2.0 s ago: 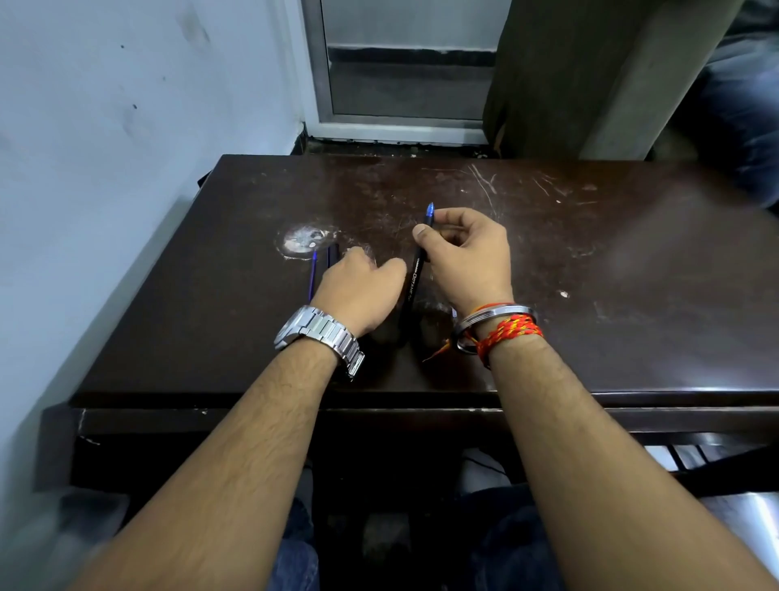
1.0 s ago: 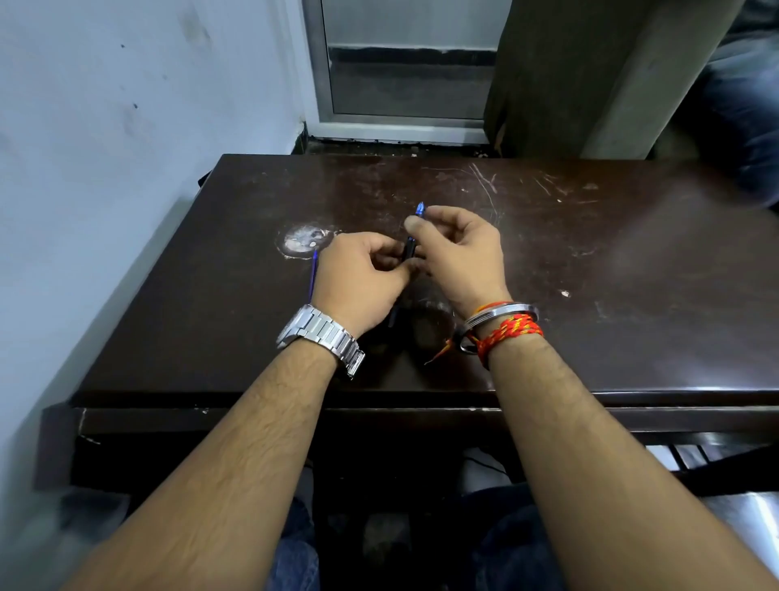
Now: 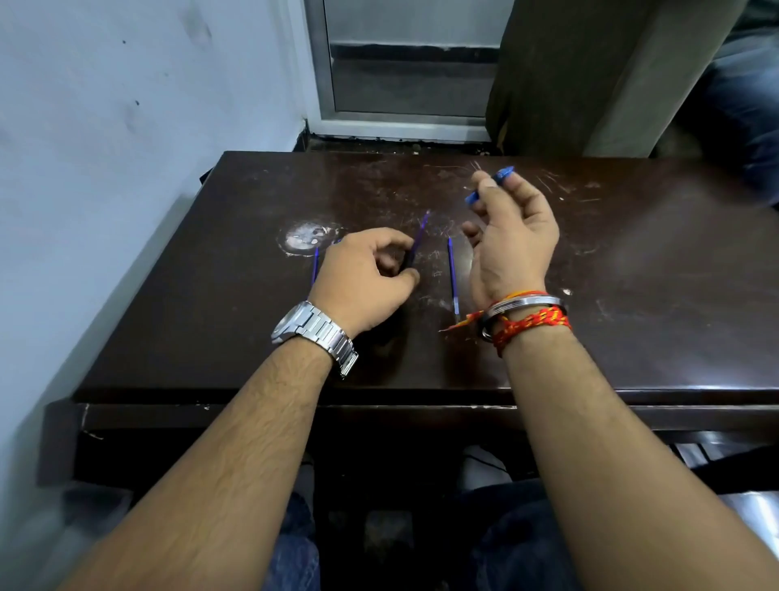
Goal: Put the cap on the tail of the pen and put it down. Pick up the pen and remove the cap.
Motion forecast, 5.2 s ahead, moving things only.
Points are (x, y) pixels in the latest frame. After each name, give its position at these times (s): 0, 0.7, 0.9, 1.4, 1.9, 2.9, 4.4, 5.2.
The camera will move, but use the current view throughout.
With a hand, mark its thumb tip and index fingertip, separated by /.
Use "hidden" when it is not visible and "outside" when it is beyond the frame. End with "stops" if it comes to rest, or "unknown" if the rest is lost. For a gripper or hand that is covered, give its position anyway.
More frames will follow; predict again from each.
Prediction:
black pen barrel: (407, 262) (392, 256) (404, 261) (371, 240) (387, 250) (374, 258) (374, 250) (394, 278)
pen grip section with blue tip: (489, 184) (416, 291) stops
blue ink refill: (421, 229) (399, 223) (413, 223) (456, 219) (430, 215) (465, 250) hidden hidden
blue ink refill: (315, 267) (315, 267) (315, 267) (315, 267) (315, 267) (315, 267) (417, 218) (422, 200)
left hand: (418, 271)/(421, 249) (404, 259)/(400, 240) (410, 268)/(411, 253) (382, 244)/(388, 252) (415, 247)/(417, 251) (389, 261)/(388, 271) (398, 256)/(399, 270) (400, 271)/(421, 274)
right hand: (480, 184)/(497, 178) (417, 232)/(413, 250) (398, 230)/(399, 250) (474, 191)/(463, 209) (416, 226)/(416, 230) (478, 250)/(478, 265) (399, 227)/(394, 248) (403, 204)/(399, 219)

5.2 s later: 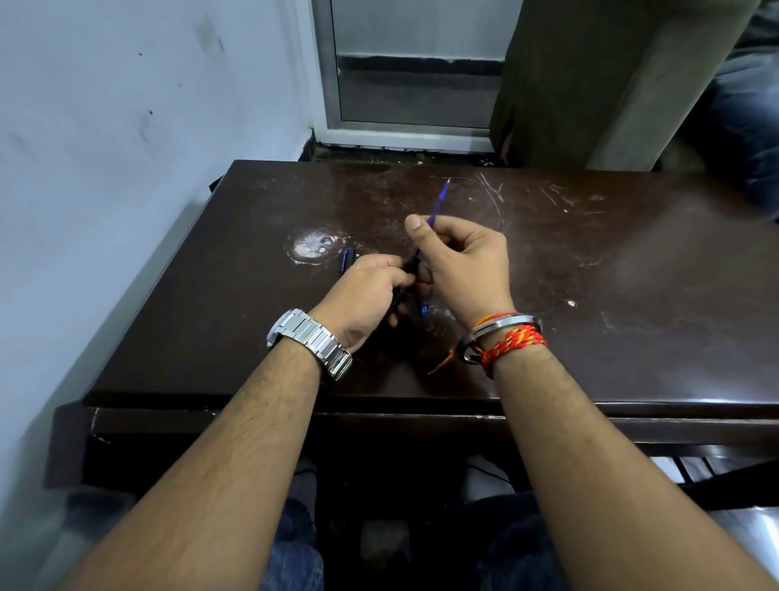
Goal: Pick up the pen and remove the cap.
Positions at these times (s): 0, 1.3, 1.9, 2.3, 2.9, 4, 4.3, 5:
pen grip section with blue tip: (424, 305) (458, 193) (442, 204) (409, 222) (417, 227) stops
blue ink refill: (435, 214) (420, 239) (420, 242) hidden hidden hidden hidden hidden
left hand: (407, 280)/(428, 284) (412, 258)/(418, 262) (414, 255)/(420, 262) (389, 249)/(418, 258) (414, 265)/(424, 261) (431, 272)/(412, 252) (428, 276)/(419, 251) (426, 265)/(418, 253)
right hand: (412, 215)/(407, 230) (460, 195)/(465, 181) (445, 203)/(446, 191) (406, 224)/(407, 214) (408, 228)/(409, 223) stops

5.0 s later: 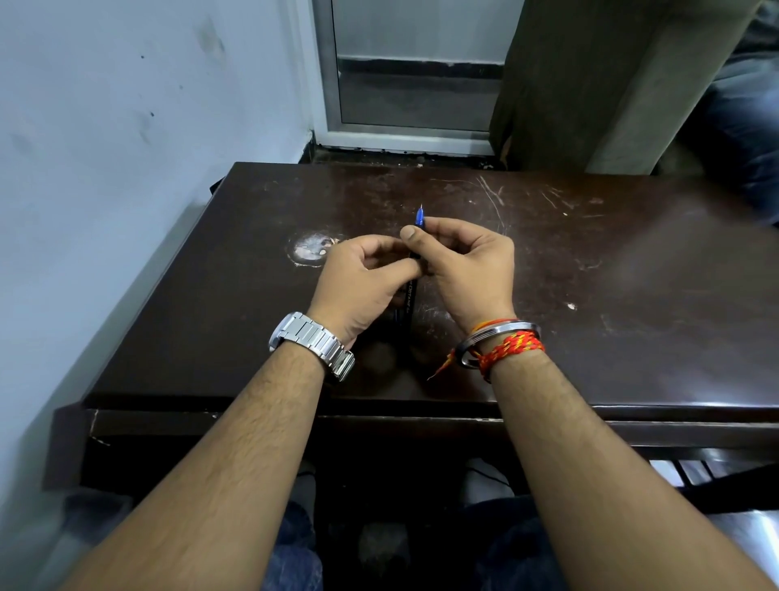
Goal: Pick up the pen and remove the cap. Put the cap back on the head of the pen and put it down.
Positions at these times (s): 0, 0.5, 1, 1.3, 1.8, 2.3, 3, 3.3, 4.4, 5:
black pen barrel: (410, 299) (410, 303) (406, 301) (405, 298) (382, 280) (394, 282) (404, 299) (405, 299) (398, 273) (391, 272)
pen grip section with blue tip: (419, 225) (420, 225) (418, 223) (421, 226) (380, 214) (401, 226) (420, 239) (424, 241) hidden hidden
black pen cap with blue clip: hidden hidden hidden hidden hidden (438, 237) (457, 210) (457, 209) (428, 228) (424, 229)
left hand: (426, 269)/(418, 256) (420, 276)/(419, 262) (432, 270)/(419, 258) (428, 274)/(414, 262) (395, 250)/(384, 246) (410, 265)/(401, 260) (423, 277)/(416, 272) (426, 278)/(420, 271) (421, 268)/(423, 258) (404, 269)/(420, 259)
right hand: (406, 230)/(414, 224) (409, 229)/(415, 225) (406, 228)/(402, 232) (404, 230)/(410, 231) (394, 289)/(409, 294) (431, 239)/(442, 210) (457, 215)/(485, 193) (460, 203)/(480, 179) (414, 226)/(427, 187) (400, 249)/(423, 199)

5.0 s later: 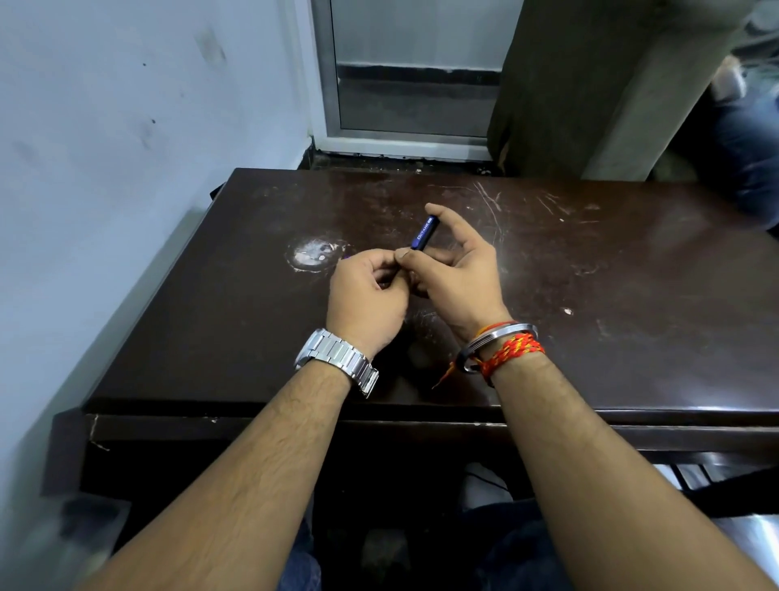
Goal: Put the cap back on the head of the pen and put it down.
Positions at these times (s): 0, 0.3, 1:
black pen barrel: (389, 278) (366, 252) (315, 280)
black pen cap with blue clip: (422, 235) (380, 220) (320, 264)
left hand: (402, 275)/(418, 265) (375, 251)/(372, 249) (321, 288)/(313, 286)
right hand: (399, 254)/(421, 205) (411, 242)/(435, 208) (475, 257)/(463, 245)

